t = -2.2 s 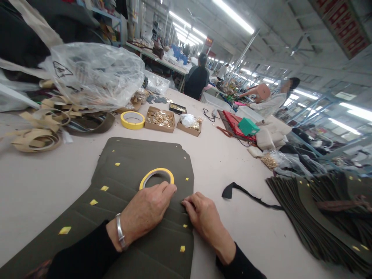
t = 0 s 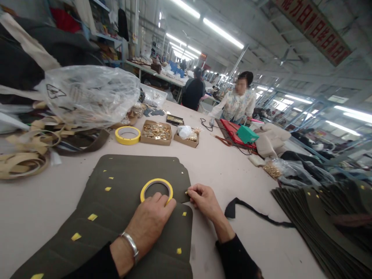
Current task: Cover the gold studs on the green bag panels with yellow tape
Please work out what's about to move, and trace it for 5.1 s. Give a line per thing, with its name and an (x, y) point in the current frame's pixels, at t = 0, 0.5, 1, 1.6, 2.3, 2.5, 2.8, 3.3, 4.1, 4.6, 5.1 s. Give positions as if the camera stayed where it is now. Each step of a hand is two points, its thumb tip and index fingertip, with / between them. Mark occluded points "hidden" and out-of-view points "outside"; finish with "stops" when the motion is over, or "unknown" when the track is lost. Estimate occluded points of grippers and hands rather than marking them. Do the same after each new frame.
yellow tape roll: (156, 193) (156, 193) (156, 193) (154, 188) (162, 195) (164, 195) (159, 197) (154, 193) (153, 193) (156, 193) (161, 196)
left hand: (165, 208)/(169, 211) (165, 207)/(169, 211) (166, 206)/(169, 210) (168, 197)/(168, 200) (175, 206)/(181, 187) (174, 207)/(181, 193) (172, 204)/(174, 209) (162, 207)/(166, 211) (162, 207)/(166, 211) (164, 204)/(170, 207) (173, 206)/(179, 188)
right hand: (188, 191)/(187, 194) (186, 192)/(186, 196) (192, 191)/(191, 188) (188, 193)/(185, 200) (181, 205)/(174, 205) (181, 206)/(176, 209) (182, 207)/(177, 212) (186, 188)/(186, 192) (185, 193)/(180, 195) (184, 201)/(181, 204) (181, 205)/(175, 205)

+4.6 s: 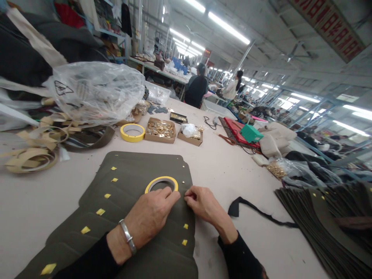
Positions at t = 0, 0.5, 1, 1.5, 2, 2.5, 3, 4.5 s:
fanned stack of green bag panels: (128, 219) (128, 219) (128, 219) (128, 219) (128, 219) (128, 219) (132, 204) (129, 222)
left hand: (169, 201)/(175, 204) (179, 204)/(184, 185) (176, 201)/(177, 205) (167, 204)/(170, 209) (166, 204)/(171, 208) (164, 203)/(171, 207) (172, 197)/(180, 194) (173, 193)/(175, 195)
right hand: (189, 199)/(186, 201) (186, 203)/(181, 202) (186, 204)/(182, 206) (184, 181)/(184, 185) (184, 183)/(182, 186) (188, 182)/(185, 184) (185, 182)/(182, 183) (193, 183)/(191, 187)

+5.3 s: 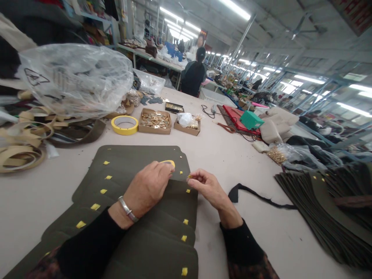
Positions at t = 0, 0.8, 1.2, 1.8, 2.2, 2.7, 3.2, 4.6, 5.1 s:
yellow tape roll: (161, 169) (151, 190) (151, 188) (151, 189) (151, 189) (148, 185) (157, 187) (150, 168) (148, 168)
left hand: (170, 176)/(173, 175) (166, 207)/(173, 201) (165, 202)/(169, 202) (162, 204)/(169, 202) (164, 204)/(169, 203) (162, 199)/(168, 201) (167, 198)/(175, 175) (159, 179)/(164, 179) (158, 178)/(162, 181)
right hand: (188, 181)/(189, 179) (180, 211)/(179, 195) (187, 195)/(186, 202) (182, 198)/(181, 204) (187, 192)/(185, 191) (183, 195)/(182, 204) (181, 199)/(175, 193) (185, 174)/(186, 178) (186, 175)/(184, 178)

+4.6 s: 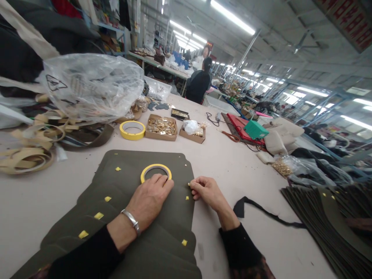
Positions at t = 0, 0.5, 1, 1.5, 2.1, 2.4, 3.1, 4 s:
yellow tape roll: (156, 176) (154, 175) (153, 175) (155, 179) (163, 187) (161, 189) (158, 185) (156, 183)
left hand: (165, 188)/(170, 188) (164, 187)/(167, 190) (166, 184)/(167, 187) (165, 186)/(172, 185) (174, 199)/(181, 182) (173, 197)/(176, 200) (168, 198)/(172, 202) (169, 191)/(169, 194)
right hand: (191, 183)/(191, 187) (192, 185)/(189, 188) (191, 188)/(188, 190) (188, 197)/(188, 205) (182, 199)/(174, 199) (185, 200)/(180, 203) (187, 179)/(186, 183) (188, 180)/(186, 186)

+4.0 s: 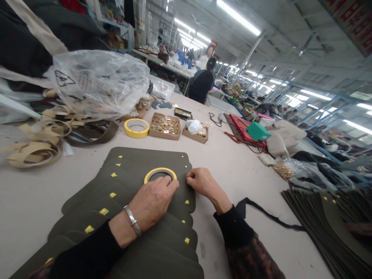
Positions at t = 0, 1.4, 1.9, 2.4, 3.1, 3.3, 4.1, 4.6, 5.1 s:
left hand: (173, 190)/(173, 192) (178, 188)/(179, 192) (174, 206)/(176, 201) (173, 194)/(176, 193) (169, 194)/(171, 196) (170, 193)/(172, 195) (173, 190)/(182, 175) (175, 196)/(181, 178) (173, 192)/(175, 194)
right hand: (191, 179)/(189, 186) (186, 184)/(184, 187) (189, 180)/(187, 180) (188, 185)/(185, 185) (190, 190)/(186, 193) (189, 187)/(190, 176) (190, 195)/(189, 201) (183, 195)/(177, 195) (185, 192)/(179, 197)

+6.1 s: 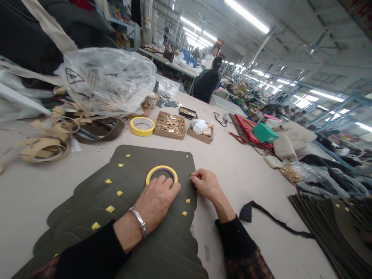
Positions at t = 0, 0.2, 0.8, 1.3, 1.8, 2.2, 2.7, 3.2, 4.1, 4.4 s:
left hand: (172, 191)/(174, 194) (173, 190)/(174, 192) (175, 184)/(176, 188) (177, 188)/(186, 170) (176, 190)/(181, 189) (181, 190)/(181, 195) (170, 193)/(174, 197) (173, 193)/(174, 195) (177, 188)/(185, 182) (177, 188)/(183, 170)
right hand: (194, 178)/(191, 180) (196, 175)/(198, 170) (193, 178)/(193, 185) (185, 189)/(180, 184) (187, 191)/(182, 194) (192, 179)/(191, 183) (191, 173)/(190, 176) (194, 173)/(191, 174) (189, 183)/(183, 181) (185, 188)/(179, 186)

